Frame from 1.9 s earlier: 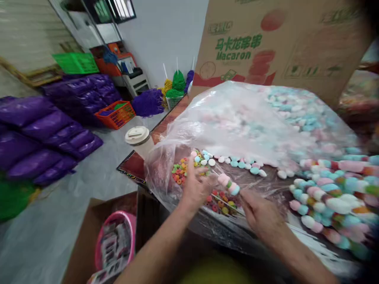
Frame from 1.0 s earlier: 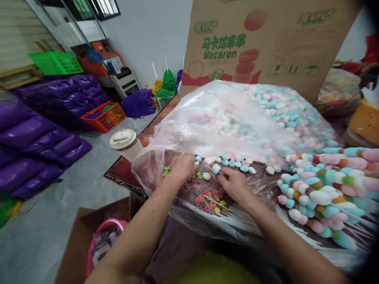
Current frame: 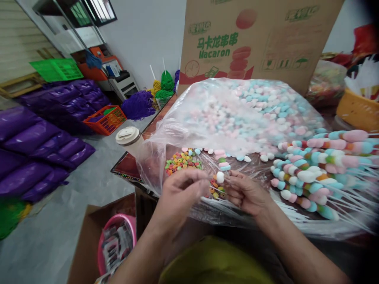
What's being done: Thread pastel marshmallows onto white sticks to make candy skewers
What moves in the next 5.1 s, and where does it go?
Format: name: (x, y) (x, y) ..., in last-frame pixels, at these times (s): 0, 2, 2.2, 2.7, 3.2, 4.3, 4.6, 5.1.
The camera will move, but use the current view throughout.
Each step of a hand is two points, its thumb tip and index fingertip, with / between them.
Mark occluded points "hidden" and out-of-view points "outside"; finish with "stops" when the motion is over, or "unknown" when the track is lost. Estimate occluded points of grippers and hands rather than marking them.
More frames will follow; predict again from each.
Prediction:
pink, blue and white candy skewer: (223, 161) (228, 185) (219, 183) (217, 187) (233, 187) (221, 192) (225, 193) (237, 152)
green candy ring: hidden hidden hidden hidden hidden (209, 184) (218, 175) (234, 159)
right hand: (224, 181)/(225, 181) (236, 195)/(240, 207) (230, 193)/(230, 202) (226, 197)/(226, 207) (241, 200)/(247, 214) (238, 207)/(234, 212) (239, 205)/(235, 211) (248, 157)/(244, 157)

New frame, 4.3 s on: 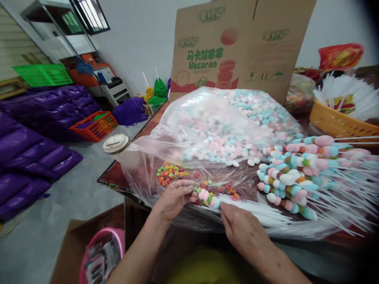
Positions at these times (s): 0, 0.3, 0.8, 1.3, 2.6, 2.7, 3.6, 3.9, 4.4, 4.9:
pink, blue and white candy skewer: (209, 199) (213, 200) (225, 158) (235, 163) (215, 176) (213, 177) (211, 199) (210, 199) (210, 201) (200, 201)
green candy ring: (197, 191) (205, 182) (220, 165) (235, 147) (208, 161) (205, 163) (199, 191) (200, 191) (201, 192) (190, 194)
white marshmallow: hidden hidden hidden (200, 184) (200, 186) (205, 189) (192, 185) (195, 187) (197, 187) (187, 191)
left hand: (195, 188)/(196, 186) (206, 189)/(204, 184) (197, 137)/(194, 138) (203, 185)/(202, 177) (205, 188)/(203, 180) (207, 190)/(206, 181) (193, 192)/(194, 183) (195, 195)/(199, 186) (196, 196)/(197, 184) (186, 183)/(187, 183)
right hand: (226, 212)/(223, 218) (226, 210)/(223, 217) (235, 163)/(232, 162) (227, 178)/(228, 180) (215, 190)/(215, 199) (213, 194)/(215, 200) (225, 217)/(225, 226) (223, 215)/(223, 225) (221, 217)/(222, 229) (215, 217)/(208, 221)

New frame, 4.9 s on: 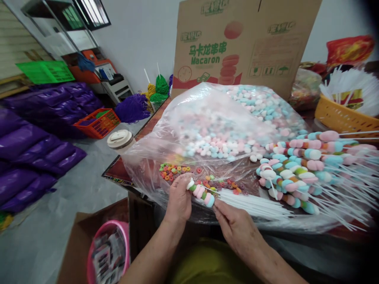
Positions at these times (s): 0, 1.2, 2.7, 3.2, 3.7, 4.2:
pink, blue and white candy skewer: (203, 194) (201, 186) (264, 183) hidden hidden hidden
large clear plastic bag of marshmallows: (220, 132) (220, 132) (215, 125) (217, 124) (220, 122) (218, 125)
white marshmallow: (190, 185) (190, 178) (245, 181) hidden hidden hidden
left hand: (189, 177)/(190, 177) (191, 168)/(192, 170) (174, 149)/(181, 146) (183, 101)/(178, 105) (190, 135)/(191, 134) (193, 162)/(184, 151)
right hand: (217, 210)/(211, 214) (212, 201)/(204, 202) (289, 194)/(283, 193) unknown

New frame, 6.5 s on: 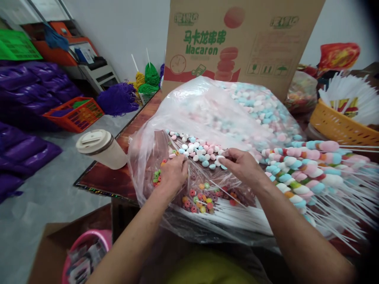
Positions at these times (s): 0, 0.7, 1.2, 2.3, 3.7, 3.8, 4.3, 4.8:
white stick with blue marshmallows: hidden hidden hidden (238, 203) (211, 222) (210, 219) (208, 213) (205, 208)
blue and white marshmallow: hidden hidden (195, 175) (200, 191) (197, 210) (197, 208) (202, 210) (205, 208)
left hand: (185, 163)/(185, 164) (202, 163)/(205, 161) (194, 176)/(194, 170) (205, 196)/(201, 186) (201, 218)/(193, 199) (200, 217)/(194, 200) (201, 219)/(203, 208) (207, 217)/(209, 207)
right hand: (220, 159)/(221, 162) (224, 187)/(225, 192) (213, 171)/(213, 175) (231, 171)/(230, 175) (223, 240)/(204, 214) (223, 238)/(206, 212) (228, 232)/(210, 209) (223, 224)/(210, 215)

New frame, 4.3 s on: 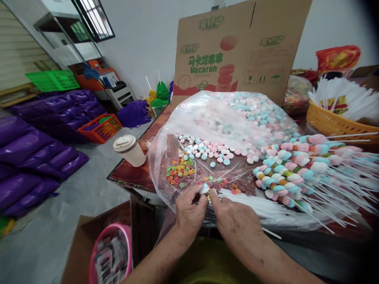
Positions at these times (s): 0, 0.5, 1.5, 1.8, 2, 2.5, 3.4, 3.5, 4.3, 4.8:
white stick with blue marshmallows: (211, 194) (209, 192) (211, 185) (210, 188) (211, 188) (217, 184) (230, 158) (230, 160) (231, 161) (230, 164)
blue and white marshmallow: (204, 189) (209, 192) (212, 185) (211, 188) (212, 188) (217, 186) (230, 158) (230, 160) (230, 162) (230, 165)
orange candy ring: hidden hidden (198, 174) (199, 177) (201, 179) (215, 180) (228, 152) (228, 154) (229, 155) (229, 158)
blue and white marshmallow: hidden hidden hidden hidden hidden hidden (222, 163) (221, 166) (219, 174) (214, 169)
left hand: (204, 196)/(205, 187) (210, 197)/(211, 190) (198, 171)/(195, 172) (199, 177)/(197, 177) (200, 178)/(196, 172) (214, 177)/(214, 182) (219, 167)/(222, 163) (219, 171)/(222, 166) (220, 174)/(219, 171) (217, 170)/(215, 169)
right hand: (226, 207)/(212, 192) (224, 205)/(214, 200) (219, 190)/(217, 197) (220, 195)/(217, 200) (220, 196)/(217, 201) (223, 190)/(219, 196) (226, 164)/(234, 171) (227, 165)/(234, 174) (228, 170)/(228, 174) (227, 175)/(226, 176)

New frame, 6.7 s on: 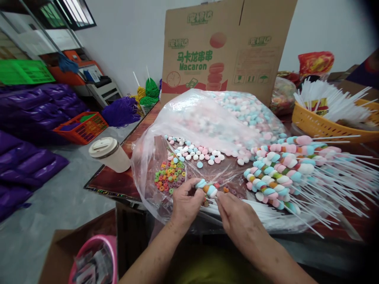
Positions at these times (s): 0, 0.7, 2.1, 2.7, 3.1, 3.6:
white stick with blue marshmallows: (210, 191) (203, 191) (199, 202) (204, 195) (204, 193) (203, 157)
blue and white marshmallow: (212, 192) (203, 193) (204, 204) (208, 198) (208, 196) (206, 159)
orange candy ring: (207, 189) (199, 188) (198, 201) (204, 195) (203, 193) (203, 157)
blue and white marshmallow: (201, 184) hidden (193, 198) (199, 191) (199, 190) (199, 156)
right hand: (224, 204)/(218, 205) (217, 207)/(215, 217) (213, 214)/(207, 217) (213, 206)/(212, 215) (214, 202)/(211, 209) (211, 163)/(211, 165)

